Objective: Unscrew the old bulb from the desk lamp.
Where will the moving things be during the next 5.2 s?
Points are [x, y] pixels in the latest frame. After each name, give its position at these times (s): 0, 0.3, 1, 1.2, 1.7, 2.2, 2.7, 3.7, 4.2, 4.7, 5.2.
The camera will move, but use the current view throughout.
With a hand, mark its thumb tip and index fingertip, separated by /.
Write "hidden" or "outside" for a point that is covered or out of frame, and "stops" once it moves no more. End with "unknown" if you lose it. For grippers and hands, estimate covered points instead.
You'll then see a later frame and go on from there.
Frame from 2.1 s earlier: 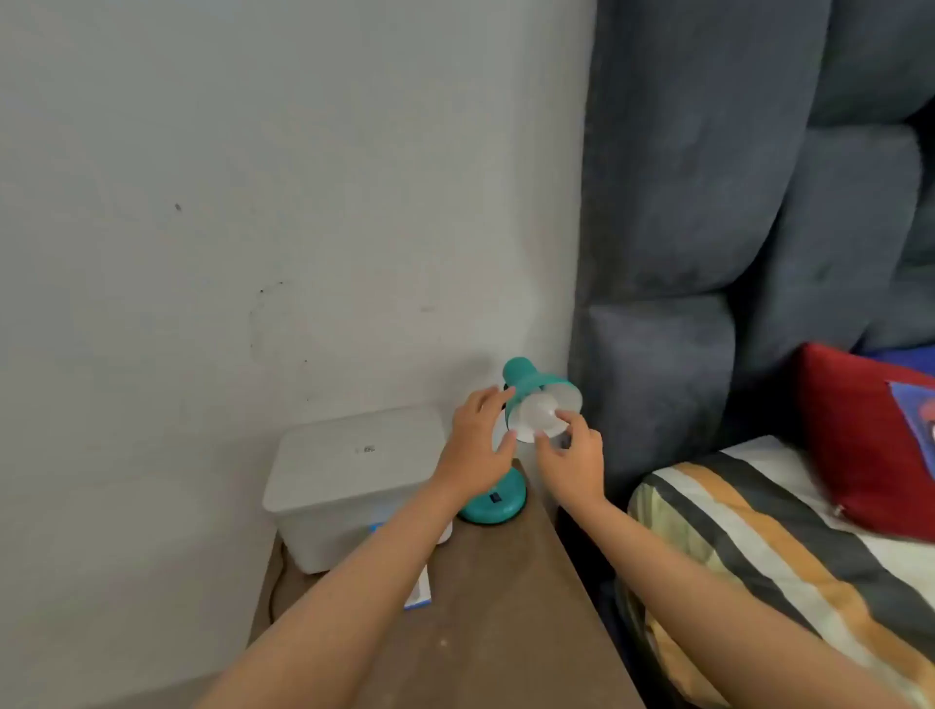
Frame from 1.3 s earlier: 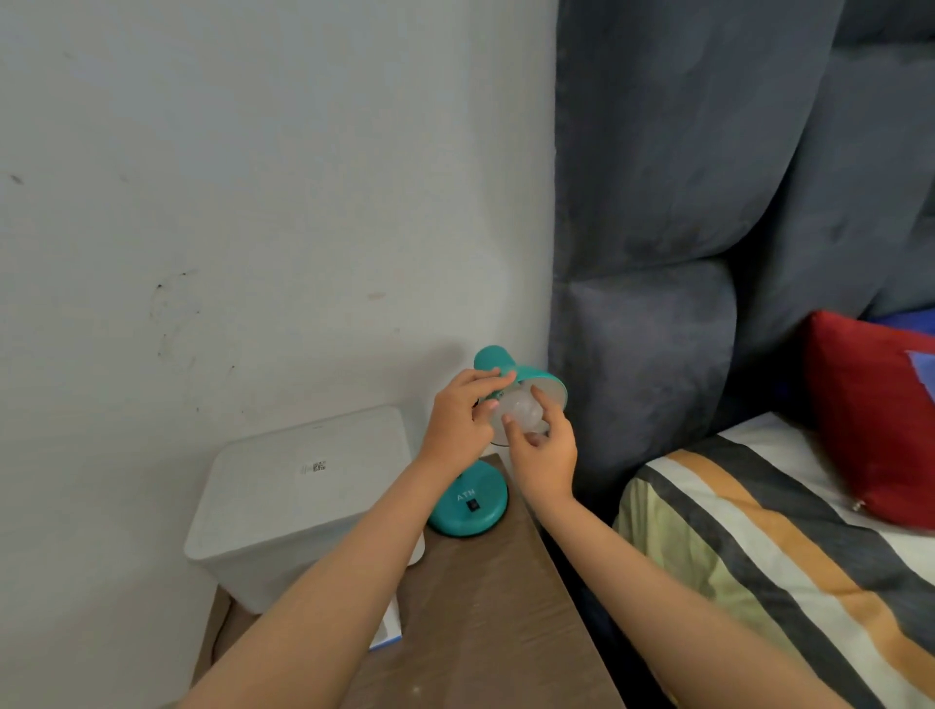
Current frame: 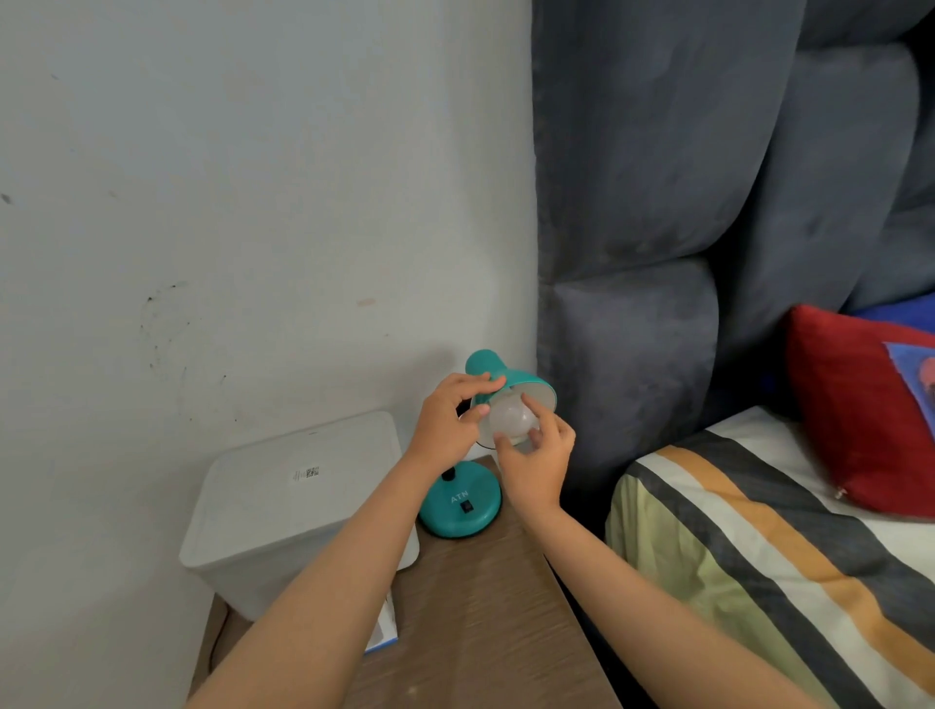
small white light bulb: [511, 417] [515, 418] [515, 418] [515, 417] [502, 417] [493, 419] [495, 422] [496, 424] [501, 424] [506, 422] [497, 425]
left hand: [486, 406]/[503, 377] [486, 407]/[503, 378] [487, 409]/[506, 381] [484, 409]/[502, 381] [459, 407]/[482, 380] [454, 410]/[476, 384] [459, 413]/[480, 386] stops
right hand: [494, 436]/[521, 397] [499, 422]/[531, 400] [495, 430]/[528, 400] [502, 420]/[537, 408] [490, 417]/[503, 400] [476, 430]/[509, 403] [482, 437]/[508, 404] [481, 445]/[506, 410] [489, 431]/[519, 408] [496, 417]/[532, 402] [478, 433]/[517, 415]

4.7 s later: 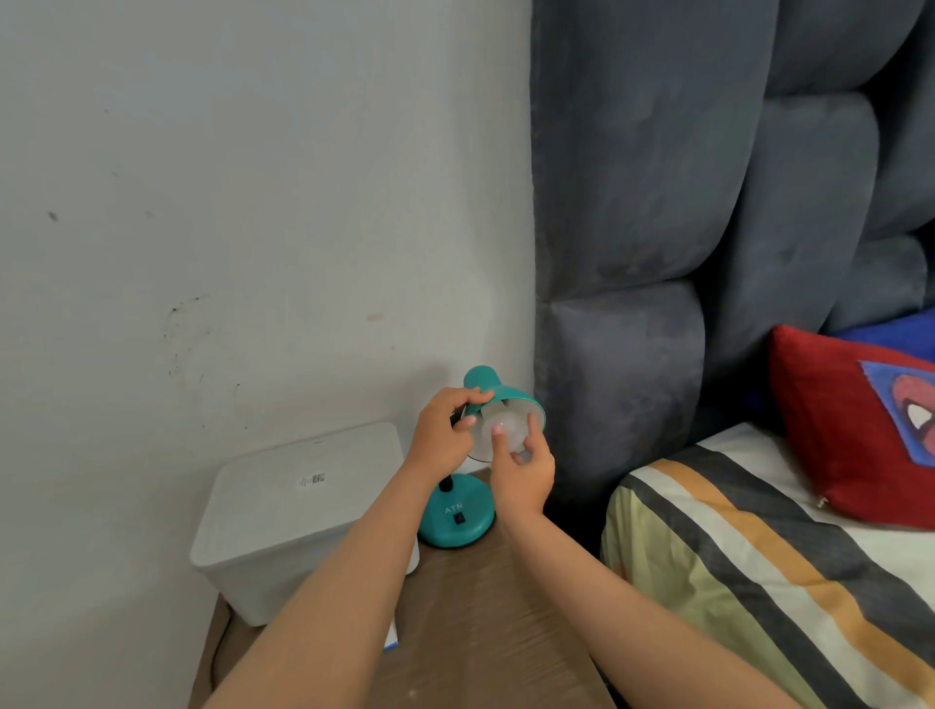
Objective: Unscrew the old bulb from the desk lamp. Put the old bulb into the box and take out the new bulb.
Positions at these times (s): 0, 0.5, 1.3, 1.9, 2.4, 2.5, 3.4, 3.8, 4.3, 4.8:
small white light bulb: [505, 430] [489, 435] [486, 438] [487, 467] [407, 654] [387, 684] [310, 697] outside outside outside
blue and white bulb carton: [390, 634] [390, 634] [390, 634] [390, 634] [390, 634] [390, 634] [325, 628] [324, 631] [326, 635] [304, 668]
left hand: [467, 421]/[488, 396] [466, 422]/[487, 395] [465, 424]/[485, 397] [468, 424]/[490, 395] [411, 581]/[404, 537] [382, 614]/[361, 571] [356, 606]/[325, 586] [354, 606]/[332, 595] [358, 610]/[331, 596] [345, 634]/[307, 561]
right hand: [496, 425]/[529, 412] [479, 440]/[516, 424] [483, 442]/[515, 419] [483, 470]/[525, 443] [446, 592]/[476, 592] [431, 606]/[463, 613] [397, 608]/[416, 581] [367, 602]/[375, 577] [370, 609]/[379, 571] [353, 615]/[357, 568]

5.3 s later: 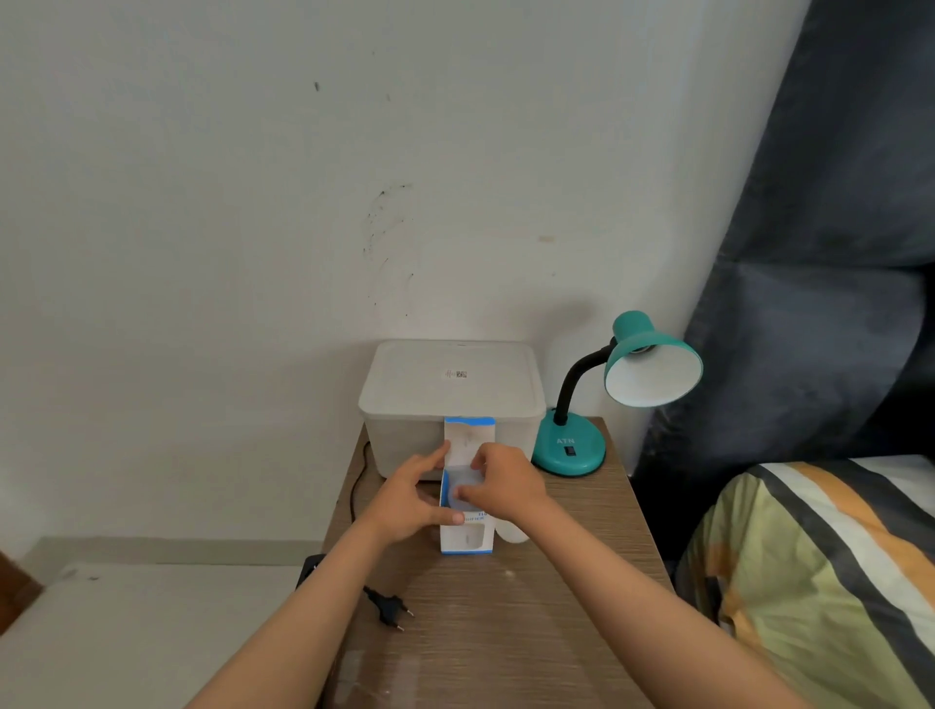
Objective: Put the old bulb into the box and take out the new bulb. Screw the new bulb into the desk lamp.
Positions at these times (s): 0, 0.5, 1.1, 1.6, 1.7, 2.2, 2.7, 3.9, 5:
white LED light bulb: [465, 487] [471, 477] [542, 527] [531, 541] [529, 540] [526, 547] [523, 554] [665, 377] [661, 377]
blue and white bulb carton: [467, 512] [467, 514] [468, 512] [469, 513] [468, 512] [472, 512] [475, 512] [508, 451] [508, 451]
left hand: [465, 520]/[447, 443] [458, 521]/[445, 444] [457, 513]/[436, 452] [455, 511]/[452, 466] [456, 510]/[453, 465] [455, 510]/[452, 463] [461, 504]/[450, 462] [638, 353]/[655, 336] [636, 355]/[655, 342]
right hand: [455, 487]/[473, 465] [462, 483]/[485, 459] [524, 455]/[522, 468] [493, 491]/[491, 489] [492, 490]/[491, 490] [494, 492]/[491, 493] [501, 494]/[494, 495] [640, 395]/[673, 365] [635, 388]/[682, 370]

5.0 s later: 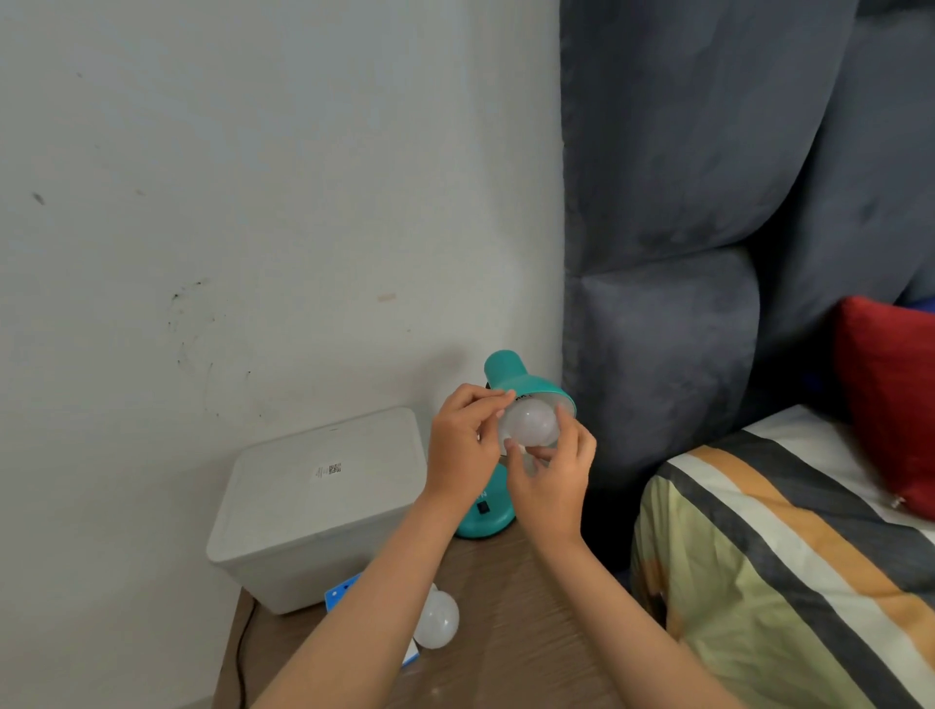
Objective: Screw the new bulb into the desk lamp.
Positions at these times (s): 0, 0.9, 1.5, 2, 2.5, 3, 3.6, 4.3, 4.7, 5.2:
right hand: [510, 441]/[552, 407] [513, 431]/[549, 420] [511, 440]/[544, 409] [508, 438]/[546, 407] [508, 428]/[548, 407] [514, 441]/[537, 406] [543, 413]/[558, 422] [516, 419]/[550, 411] [512, 426]/[557, 410] [510, 427]/[548, 412]

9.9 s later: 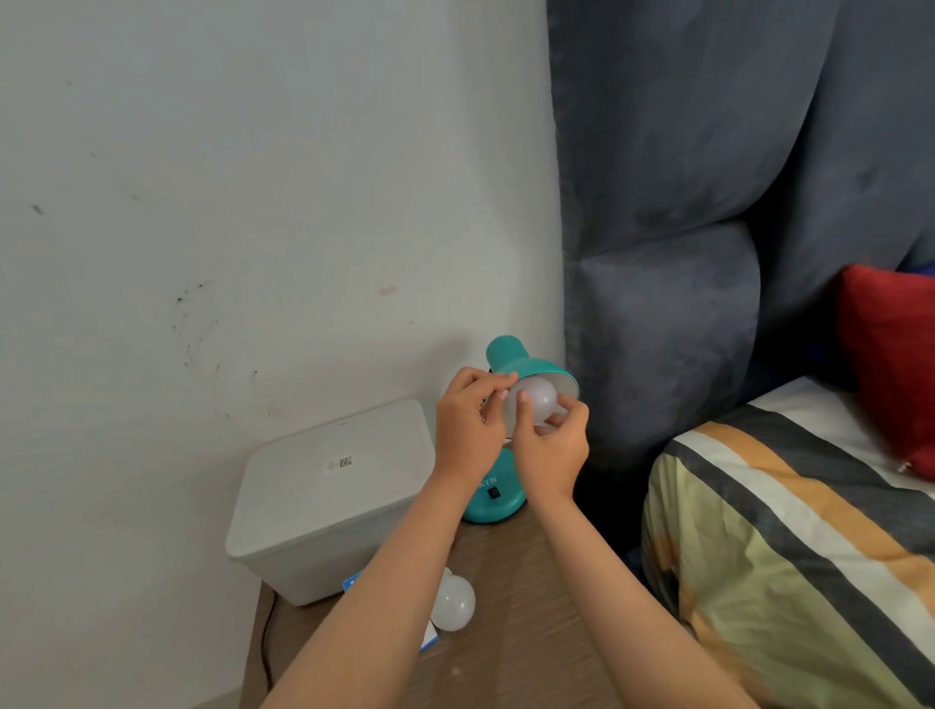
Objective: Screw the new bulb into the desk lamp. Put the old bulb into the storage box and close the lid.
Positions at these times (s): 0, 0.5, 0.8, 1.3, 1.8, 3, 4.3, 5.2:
white storage box lid: [335, 471] [335, 471] [335, 471] [335, 471] [335, 471] [322, 476] [321, 463] outside
left hand: [499, 389]/[514, 375] [500, 389]/[514, 373] [502, 389]/[516, 373] [503, 388]/[517, 372] [503, 388]/[517, 373] [315, 498]/[271, 481] [303, 508]/[242, 492] outside
right hand: [521, 394]/[556, 393] [509, 409]/[549, 391] [511, 406]/[555, 387] [517, 404]/[552, 389] [514, 408]/[544, 382] [381, 468]/[412, 433] [377, 472]/[408, 431] outside/[573, 656]

